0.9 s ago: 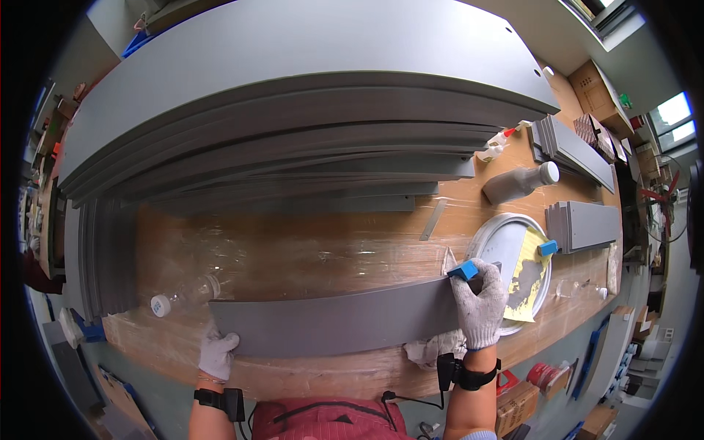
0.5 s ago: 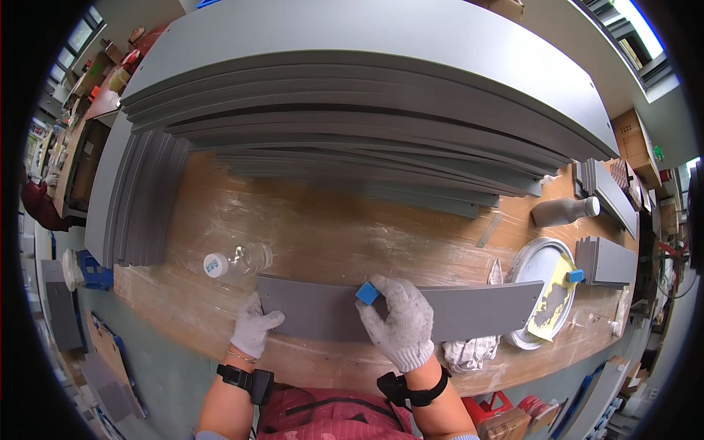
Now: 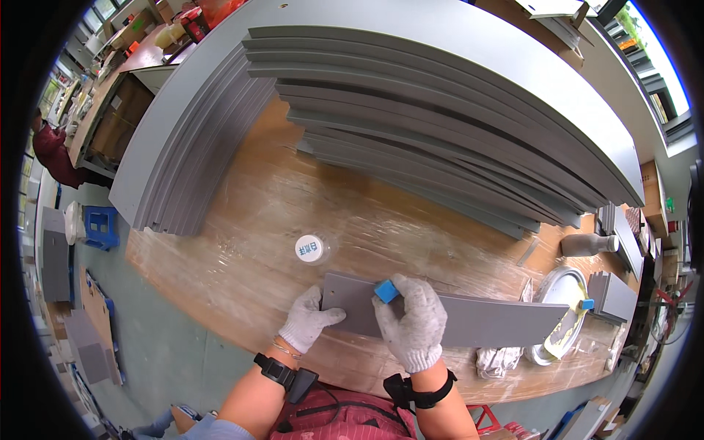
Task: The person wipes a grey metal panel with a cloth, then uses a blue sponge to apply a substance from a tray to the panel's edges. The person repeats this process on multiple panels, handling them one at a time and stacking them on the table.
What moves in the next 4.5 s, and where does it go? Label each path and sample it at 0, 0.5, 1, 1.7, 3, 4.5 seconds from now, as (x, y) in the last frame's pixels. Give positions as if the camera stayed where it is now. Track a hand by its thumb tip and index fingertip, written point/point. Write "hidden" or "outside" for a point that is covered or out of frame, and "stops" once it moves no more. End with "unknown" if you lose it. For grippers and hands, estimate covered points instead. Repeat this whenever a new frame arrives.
long grey panel: (460, 319) (462, 323) (465, 322) (437, 315) (385, 325) (363, 333)
small blue sponge: (386, 290) (353, 285) (349, 288) (576, 307) (565, 310) (565, 310)
white wiping cloth: (498, 361) (498, 361) (498, 361) (498, 361) (524, 370) (439, 338)
left hand: (344, 312)/(340, 289) (359, 318)/(358, 297) (348, 311)/(343, 290) (317, 303)/(318, 271) (262, 313)/(269, 287) (228, 287)/(248, 282)
right hand: (381, 299)/(396, 280) (350, 293)/(359, 273) (354, 299)/(363, 275) (569, 308)/(577, 307) (515, 386)/(531, 376) (411, 326)/(435, 305)

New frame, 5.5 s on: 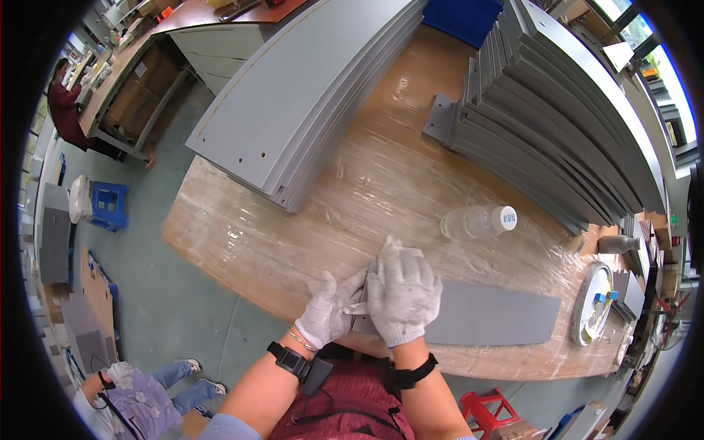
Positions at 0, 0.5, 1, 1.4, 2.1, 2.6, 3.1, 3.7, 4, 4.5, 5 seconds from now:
long grey panel: (468, 315) (479, 313) (454, 313) (473, 309) (450, 307) (454, 310) (447, 314) (453, 313) (452, 306) (452, 306) (413, 301)
white wiping cloth: (387, 280) (442, 295) (516, 311) (560, 331) (526, 345) (377, 296) (556, 341) (558, 303) (563, 317) (559, 330) (563, 325)
left hand: (324, 269)/(375, 273) (313, 264)/(376, 274) (318, 271)/(355, 270) (352, 309)/(363, 286) (339, 297)/(333, 276) (306, 265)/(346, 261) (335, 277)/(344, 271) (315, 261)/(317, 257) (459, 312)/(451, 281) (302, 283)/(272, 265) (312, 314)/(290, 305)
right hand: (379, 276)/(393, 246) (431, 289)/(447, 270) (505, 320)/(517, 308) (576, 316)/(573, 305) (541, 326)/(549, 314) (331, 304)/(336, 271) (560, 339)/(566, 332) (550, 313)/(562, 299) (559, 328)/(563, 318) (566, 321)/(577, 311) (517, 298)/(527, 279)

